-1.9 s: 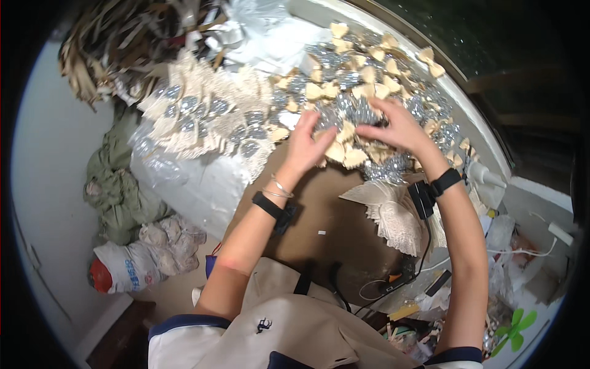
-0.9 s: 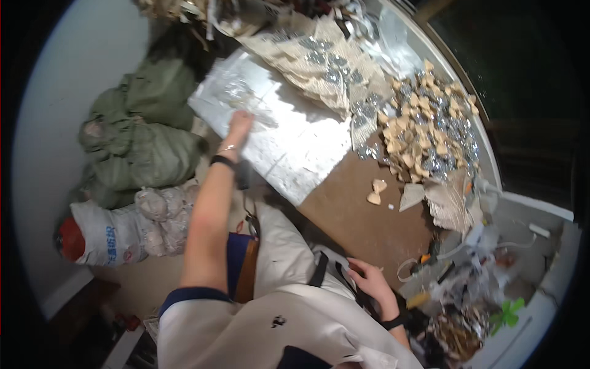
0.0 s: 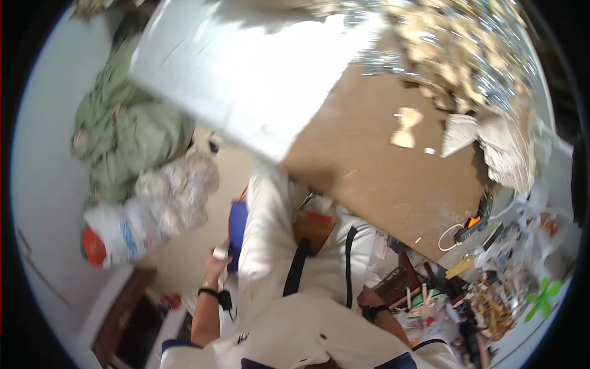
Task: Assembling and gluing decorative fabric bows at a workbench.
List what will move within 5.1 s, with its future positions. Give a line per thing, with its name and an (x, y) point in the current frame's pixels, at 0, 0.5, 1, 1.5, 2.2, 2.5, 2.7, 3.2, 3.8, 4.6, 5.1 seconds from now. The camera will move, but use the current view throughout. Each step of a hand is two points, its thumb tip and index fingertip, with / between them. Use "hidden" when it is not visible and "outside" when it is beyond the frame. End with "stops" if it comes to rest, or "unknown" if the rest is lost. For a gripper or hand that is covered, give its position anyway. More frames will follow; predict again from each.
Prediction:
dark green hot glue gun: (478, 218) (478, 218) (478, 218) (478, 218) (478, 218) (478, 218) (478, 218) (478, 218) (479, 215) (435, 244) (430, 226)
cream lace bow: (472, 129) (472, 129) (472, 129) (472, 129) (467, 119) (434, 182) (418, 184) (419, 188) stops
cream lace bow: hidden hidden hidden hidden hidden (435, 201) (419, 206) (402, 216) stops
chair with white armrests: (221, 252) (205, 226) (254, 203) stops
left hand: (237, 254)/(222, 244) (214, 229)/(208, 224) (350, 207)/(350, 196) (354, 339)/(372, 302) (448, 118)/(443, 107) (417, 170)/(412, 166) (398, 164)/(410, 159) (387, 186)/(409, 184) (378, 186)/(394, 180) (386, 189)/(400, 181) (383, 190)/(397, 181)
right hand: (362, 290)/(358, 289) (338, 295)/(344, 279) (401, 255)/(407, 241) (448, 302)/(449, 289) (417, 246)/(412, 239) (432, 223)/(434, 207) (426, 214)/(433, 204) (408, 217)/(421, 208) (469, 226)/(468, 229) (413, 260)/(422, 246) (410, 242)/(414, 234)

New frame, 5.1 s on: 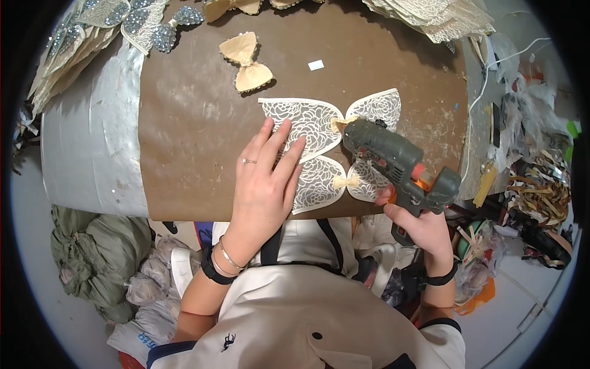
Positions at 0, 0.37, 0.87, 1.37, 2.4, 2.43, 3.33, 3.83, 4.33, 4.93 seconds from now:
dark green hot glue gun: (401, 168) (400, 169) (418, 168) (419, 176) (433, 222) (435, 223) (464, 202) (458, 204) (437, 200) (414, 235)
long yellow glue stick: hidden hidden hidden hidden (488, 195) (483, 190) (497, 273) (492, 275) (498, 278) (484, 285)
left hand: (294, 167)/(302, 141) (294, 167)/(302, 141) (294, 167)/(301, 140) (295, 172)/(300, 144) (395, 281)/(404, 252) (397, 282)/(406, 253) (427, 271)/(425, 241) (420, 280)/(425, 255) (403, 283)/(419, 258) (301, 182)/(305, 173)
right hand: (390, 209)/(388, 194) (389, 209)/(392, 195) (404, 206)/(407, 198) (402, 215)/(405, 199) (485, 190)/(482, 189) (492, 183)/(490, 185) (496, 282)/(500, 269) (497, 279)/(500, 270) (491, 292)/(504, 264) (394, 269)/(393, 252)

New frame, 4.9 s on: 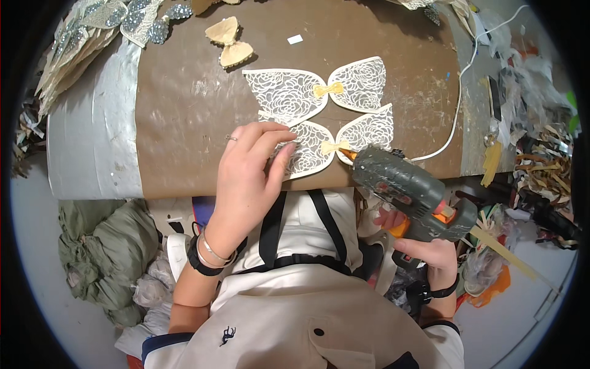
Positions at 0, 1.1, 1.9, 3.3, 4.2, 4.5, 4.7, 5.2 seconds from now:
dark green hot glue gun: (413, 196) (395, 190) (404, 194) (448, 117) stops
long yellow glue stick: (502, 251) (492, 262) (493, 261) (481, 128) stops
small silver rhinestone bow with beige back: (230, 42) (230, 42) (230, 42) (244, 38) (333, 90) (328, 92) (327, 94) (326, 98)
left hand: (286, 148)/(289, 138) (283, 153)/(287, 146) (282, 153)/(286, 145) (253, 50)/(241, 28) (314, 99)/(300, 102) (309, 99)/(289, 84) (307, 98)/(287, 79) (299, 92)/(288, 60)
right hand: (396, 242)/(393, 222) (386, 229)/(391, 219) (393, 227)/(397, 220) (457, 143)/(443, 137) (349, 94)/(356, 92) (343, 90)/(352, 92) (343, 88)/(357, 91) (340, 90)/(360, 88)

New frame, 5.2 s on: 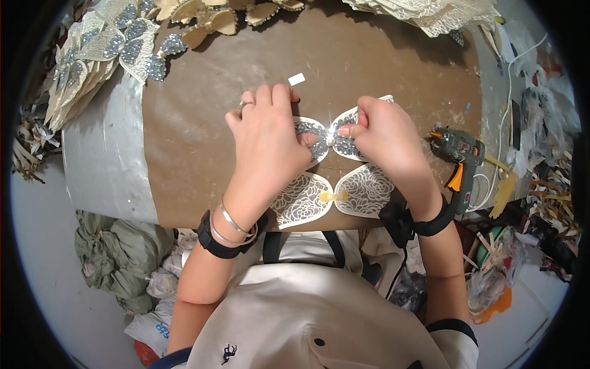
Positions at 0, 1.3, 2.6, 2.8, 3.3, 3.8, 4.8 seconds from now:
cream lace bow: (330, 138) (100, 167) stops
cream lace bow: (334, 196) (331, 200) (333, 189) (332, 190) (333, 182) (220, 174) (118, 182)
small silver rhinestone bow with beige back: (330, 139) (99, 168) stops
small silver rhinestone bow with beige back: (163, 55) (165, 56) (333, 193) (332, 194) (332, 186) (213, 182) (118, 182)
left hand: (302, 132)/(290, 101) (175, 67)/(162, 64) (316, 192)/(298, 177) (316, 192)/(300, 175) (316, 183)/(305, 157) (200, 193)/(184, 185) outside
right hand: (346, 130)/(367, 127) (362, 218)/(363, 214) (350, 187)/(362, 187) (351, 187)/(364, 189) (355, 182)/(370, 181) (355, 179)/(361, 176) (450, 182)/(459, 179)

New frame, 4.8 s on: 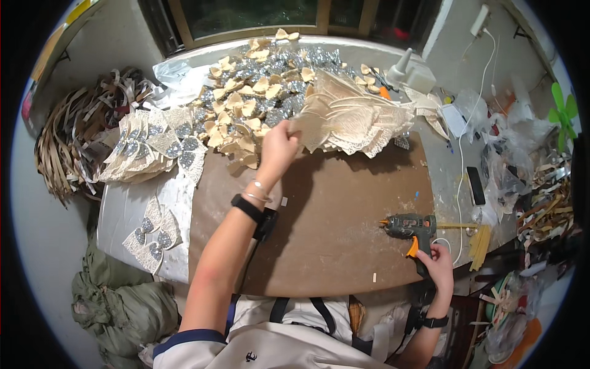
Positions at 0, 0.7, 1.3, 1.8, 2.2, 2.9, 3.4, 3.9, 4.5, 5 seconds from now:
dark green hot glue gun: (417, 233) (453, 249) (440, 270) (383, 271) (363, 264) (364, 272) (352, 265) (358, 267) (364, 268) (363, 298)
long yellow glue stick: (456, 226) (467, 295) (456, 326) (454, 313) (444, 307) (436, 318) (434, 308) (441, 306) (447, 302) (443, 328)
cream lace bow: (318, 125) (326, 185) (317, 254) (304, 269) stops
cream lace bow: hidden (305, 159) (319, 232) (318, 239) (312, 240) stops
left hand: (299, 136)/(293, 132) (288, 163)/(268, 148) (287, 249)/(284, 239) (285, 244)/(265, 220) (277, 242)/(266, 224) (280, 239)/(261, 216) (275, 236)/(262, 211) (275, 235)/(263, 213) (272, 234)/(262, 213) (282, 266)/(263, 239)
right hand: (419, 254)/(429, 251) (428, 273)/(436, 249) (409, 301)/(417, 279) (370, 306)/(370, 288) (351, 300)/(349, 280) (349, 305)/(347, 285) (341, 293)/(343, 285) (348, 294)/(351, 290) (355, 295)/(359, 291) (357, 327)/(357, 310)

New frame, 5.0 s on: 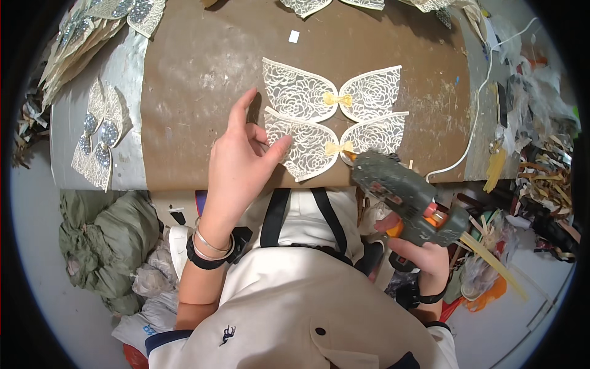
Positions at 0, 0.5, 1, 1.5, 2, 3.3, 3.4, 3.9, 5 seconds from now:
dark green hot glue gun: (407, 199) (383, 181) (390, 205) (384, 199) (401, 197) (509, 151) (522, 152) (447, 118) (447, 118)
long yellow glue stick: (495, 264) (487, 300) (471, 290) (468, 288) (482, 282) (543, 218) (547, 229) (482, 145) (482, 145)
small silver rhinestone bow with beige back: hidden hidden hidden hidden hidden outside (198, 3) (245, 65) (337, 103)
left hand: (287, 141)/(255, 99) (404, 267)/(423, 239) (275, 131)/(243, 87) (278, 143)/(247, 103) (272, 146)/(248, 103) outside (198, 7)/(188, 6) (216, 70)/(200, 52) (324, 103)/(305, 81)
right hand: (395, 242)/(396, 215) (374, 237)/(379, 202) (375, 243)/(374, 224) (370, 238)/(370, 227) (383, 236)/(388, 226) (498, 175)/(495, 154) (508, 178)/(509, 154) (456, 145)/(462, 153) (348, 107)/(356, 95)

